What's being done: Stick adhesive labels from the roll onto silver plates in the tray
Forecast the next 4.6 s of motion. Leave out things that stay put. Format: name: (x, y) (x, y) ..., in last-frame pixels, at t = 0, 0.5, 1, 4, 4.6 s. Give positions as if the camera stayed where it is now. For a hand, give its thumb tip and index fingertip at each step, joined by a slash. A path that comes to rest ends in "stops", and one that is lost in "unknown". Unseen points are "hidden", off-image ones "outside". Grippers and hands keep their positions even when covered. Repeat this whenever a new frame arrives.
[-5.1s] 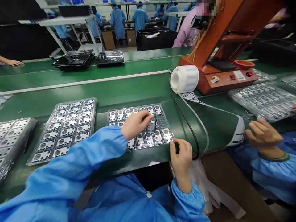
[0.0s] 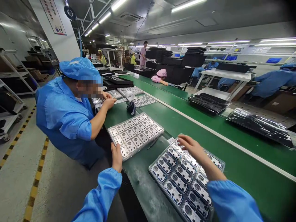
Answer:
clear tray of plain silver plates: (136, 133) (135, 133) (135, 133) hidden (125, 151)
dark tweezers: (153, 144) (156, 145) (160, 147) hidden hidden
right hand: (179, 139)/(174, 139) (156, 142)/(157, 144) (159, 142)/(162, 137) (145, 163)/(144, 158) (134, 175)/(126, 176)

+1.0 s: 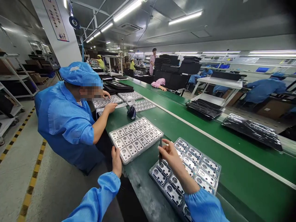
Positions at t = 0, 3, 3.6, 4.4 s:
clear tray of plain silver plates: (136, 138) hidden (127, 155) (116, 167)
right hand: (160, 146)/(162, 141) (146, 167)/(145, 162) (136, 179)/(128, 180) (140, 172)/(145, 159)

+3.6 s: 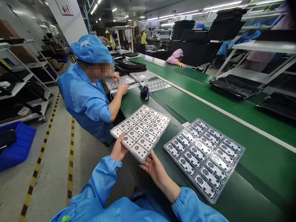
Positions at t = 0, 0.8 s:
clear tray of plain silver plates: (141, 131) (131, 140)
left hand: (124, 134)/(127, 134) (110, 144)/(113, 137)
right hand: (150, 150)/(142, 151) (154, 145)/(158, 135)

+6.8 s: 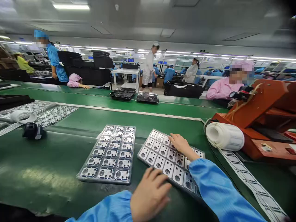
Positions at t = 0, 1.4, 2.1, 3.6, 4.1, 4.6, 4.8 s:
clear tray of plain silver plates: hidden (175, 160) (175, 158) (171, 157) (172, 160) (183, 177) (184, 173)
left hand: (171, 201)/(171, 187) (120, 172)/(120, 155) (147, 159)/(144, 158) (149, 151)/(149, 143) (153, 138)/(150, 140) outside/(202, 218) (190, 210)/(198, 192)

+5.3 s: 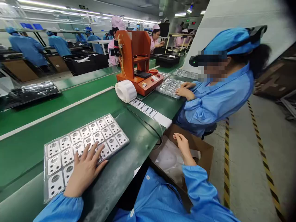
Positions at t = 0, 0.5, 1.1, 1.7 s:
white label strip from roll: (150, 112) (150, 112) (161, 123) (168, 122)
left hand: (104, 158)/(104, 145) (133, 183)/(134, 170) (175, 146)/(165, 131) (174, 127)/(170, 121)
right hand: (174, 132)/(173, 133) (166, 134)/(164, 135) (181, 147)/(179, 145) (197, 139)/(193, 136)

